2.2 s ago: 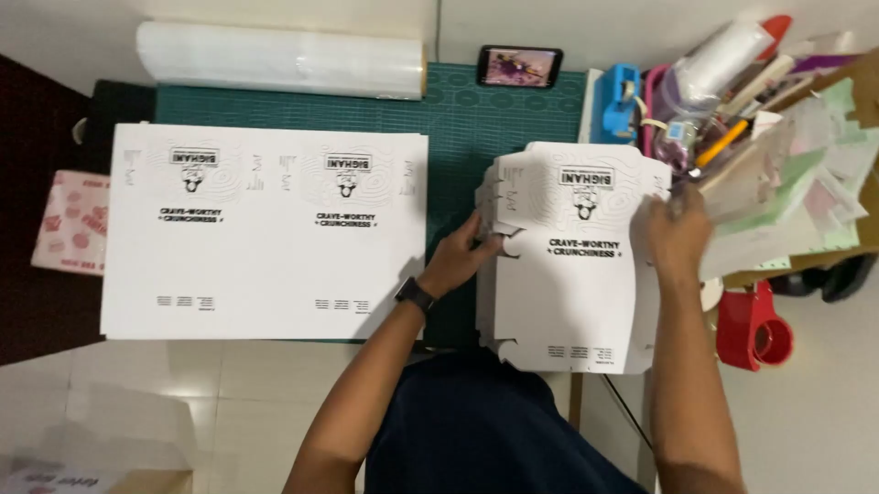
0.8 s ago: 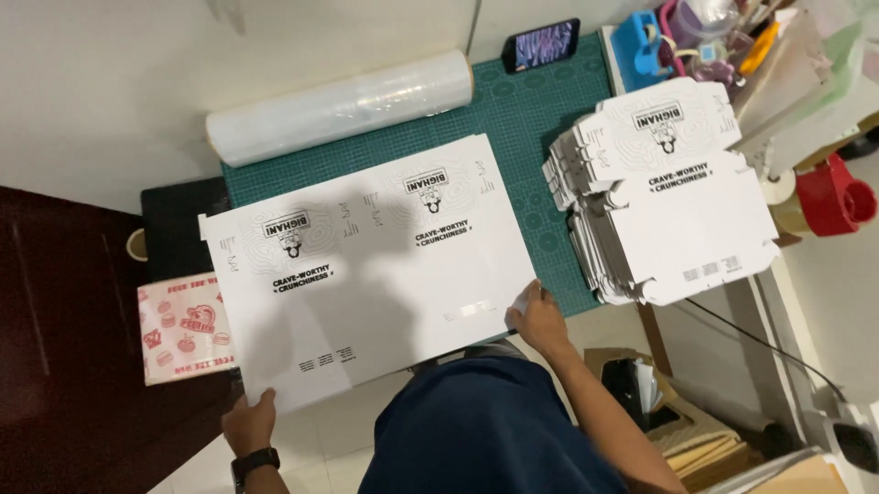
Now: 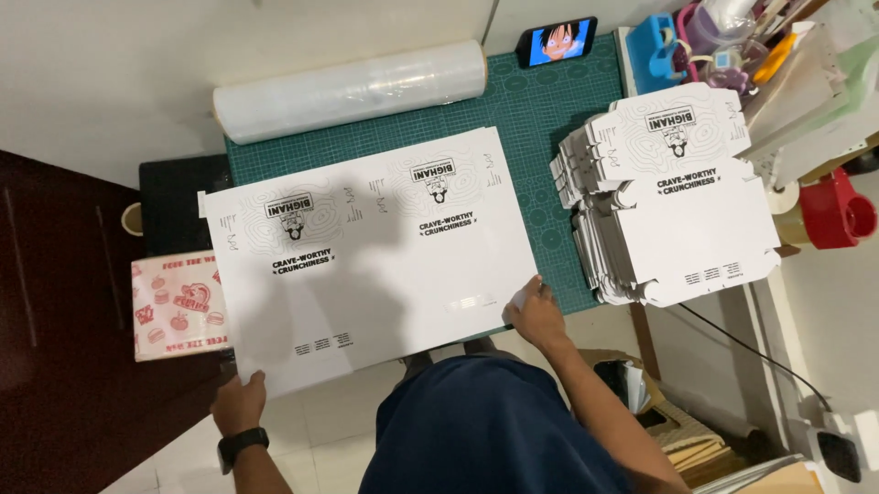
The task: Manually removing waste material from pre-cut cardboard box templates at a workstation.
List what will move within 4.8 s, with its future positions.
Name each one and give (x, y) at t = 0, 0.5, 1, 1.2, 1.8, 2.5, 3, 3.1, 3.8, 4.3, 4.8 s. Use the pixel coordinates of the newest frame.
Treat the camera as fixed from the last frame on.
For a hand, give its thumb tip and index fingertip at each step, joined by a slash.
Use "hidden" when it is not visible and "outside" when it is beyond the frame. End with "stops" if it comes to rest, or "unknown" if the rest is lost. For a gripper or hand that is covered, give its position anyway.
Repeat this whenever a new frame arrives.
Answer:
bundle of untrimmed white printed cardboard sheets: (374, 258) (374, 255) (379, 253) (379, 254) (382, 253) (375, 256) (376, 254) (376, 253) (402, 262) (354, 280) (347, 316)
left hand: (259, 373)/(254, 385) (267, 368)/(244, 374) (243, 368)/(230, 367) (250, 368)/(240, 365) (258, 370)/(249, 368) (255, 354)/(238, 347) (249, 323)/(229, 325) (249, 322)/(229, 325) (334, 444)/(315, 465) (235, 468)/(218, 469) (259, 401)/(222, 387)
right hand: (509, 306)/(541, 277) (510, 306)/(539, 279) (512, 305)/(543, 274) (511, 304)/(542, 274) (512, 304)/(542, 274) (523, 295)/(542, 279) (526, 252)/(538, 244) (526, 251)/(537, 242) (530, 184)/(530, 190) (532, 196)/(548, 175) (549, 248)/(556, 239)

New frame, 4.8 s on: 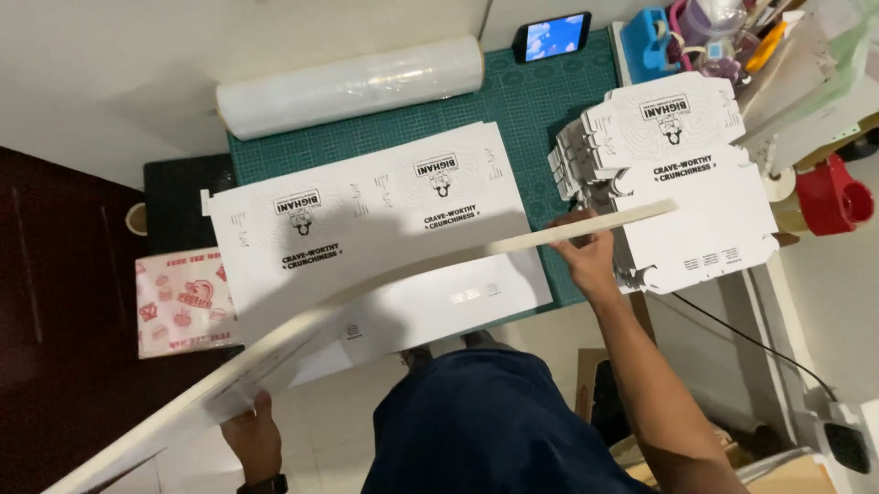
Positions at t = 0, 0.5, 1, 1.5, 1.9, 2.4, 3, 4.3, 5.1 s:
bundle of untrimmed white printed cardboard sheets: (350, 305) (359, 274) (365, 272) (365, 274) (365, 273) (357, 276) (356, 271) (366, 261) (376, 264)
left hand: (263, 394)/(227, 380) (216, 356)/(197, 359) (265, 382)/(264, 411) (437, 345)/(431, 345) (443, 338)/(434, 349) (432, 345)/(426, 366) (430, 338)/(423, 342) (487, 334)/(476, 324) (509, 333)/(503, 253)
right hand: (548, 236)/(556, 227) (507, 214)/(517, 202) (480, 224)/(493, 226) (489, 239)/(517, 230) (468, 311)/(461, 265) (456, 353)/(414, 289) (455, 353)/(414, 287) (550, 334)/(543, 341) (528, 327)/(510, 336)

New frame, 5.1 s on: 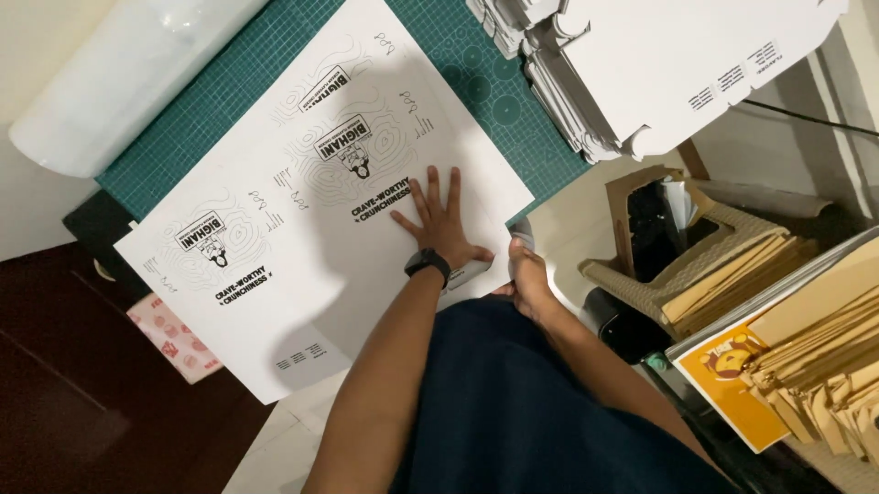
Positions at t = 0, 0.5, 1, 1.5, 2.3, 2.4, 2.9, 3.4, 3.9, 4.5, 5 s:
bundle of untrimmed white printed cardboard sheets: (316, 247) (306, 248) (311, 247) (304, 251) (301, 244) (299, 243) (297, 239) (298, 241) (297, 240) (300, 242) (304, 248)
left hand: (493, 258)/(453, 170) (486, 253)/(458, 173) (479, 251)/(459, 177) (479, 257)/(456, 174) (409, 128)/(338, 103) (409, 129)/(341, 102) (409, 108)/(321, 96) (418, 109)/(317, 97) (394, 85)/(304, 123) (400, 98)/(310, 127) (444, 156)/(346, 132)
right hand: (515, 237)/(501, 248) (491, 239)/(505, 252) (485, 248)/(494, 255) (480, 252)/(494, 264) (422, 132)/(447, 114) (418, 153)/(447, 116) (430, 117)/(435, 114) (431, 129)/(438, 127) (388, 65)/(410, 62) (408, 96)/(424, 83) (459, 154)/(466, 147)

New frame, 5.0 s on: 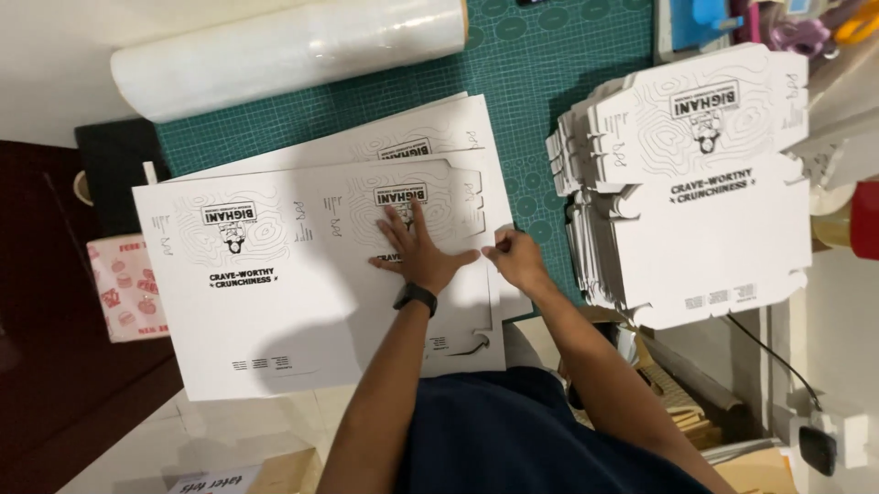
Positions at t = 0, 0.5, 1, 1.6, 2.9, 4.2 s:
left hand: (483, 255)/(410, 197) (479, 256)/(412, 197) (481, 280)/(435, 206) (468, 269)/(437, 203) (474, 273)/(439, 204) (450, 236)/(426, 188)
right hand: (486, 249)/(493, 246) (479, 255)/(492, 245) (483, 263)/(494, 259) (483, 262)/(494, 257) (480, 236)/(487, 245) (464, 244)/(482, 243)

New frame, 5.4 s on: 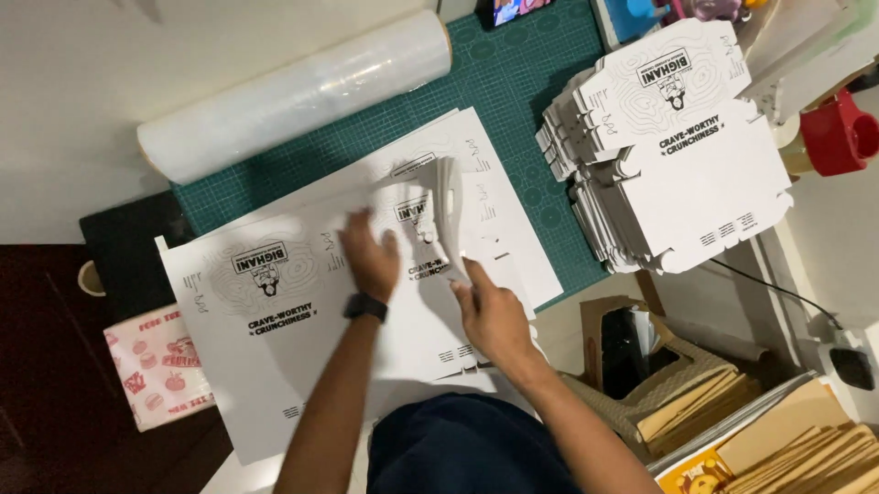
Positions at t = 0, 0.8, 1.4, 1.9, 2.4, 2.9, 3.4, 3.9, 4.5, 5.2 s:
bundle of untrimmed white printed cardboard sheets: (350, 309) (358, 305) (348, 307) (345, 299) (343, 310) (343, 309) (342, 321) (353, 357) (349, 297) (361, 310)
left hand: (394, 233)/(378, 212) (371, 212)/(355, 199) (363, 221)/(342, 206) (358, 231)/(340, 230) (347, 236)/(340, 242) (323, 290)/(317, 288) (340, 281)/(338, 288) (290, 336)/(283, 351) (342, 318)/(326, 312) (363, 410)/(362, 415)
right hand: (447, 294)/(449, 270) (471, 310)/(472, 291) (477, 243)/(484, 225) (361, 235)/(376, 258) (375, 272)/(398, 284) (381, 286)/(403, 295) (386, 315)/(411, 325) (383, 315)/(406, 323) (379, 318)/(403, 324) (404, 349)/(436, 353)

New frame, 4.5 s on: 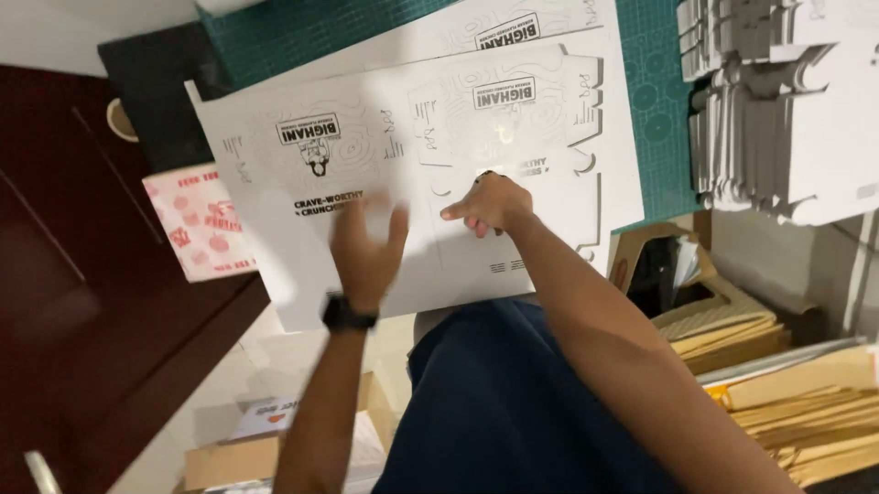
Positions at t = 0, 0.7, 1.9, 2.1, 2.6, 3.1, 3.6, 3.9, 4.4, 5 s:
bundle of untrimmed white printed cardboard sheets: (412, 189) (422, 206) (425, 192) (414, 203) (413, 209) (409, 189) (410, 192) (409, 191) (409, 180) (428, 197)
left hand: (405, 214)/(388, 204) (412, 307)/(408, 310) (461, 271)/(445, 281) (486, 271)/(453, 281) (484, 295)/(461, 290) (491, 284)/(452, 302) (409, 292)/(412, 296) (439, 299)/(445, 308) (414, 284)/(422, 296) (556, 293)/(543, 277)
right hand: (442, 218)/(468, 230) (467, 258)/(500, 267) (457, 244)/(477, 250) (470, 282)/(501, 278) (467, 293)/(493, 288) (466, 289)/(494, 281) (466, 290)/(495, 281) (490, 254)/(491, 240) (598, 213)/(597, 212) (611, 269)/(615, 272)

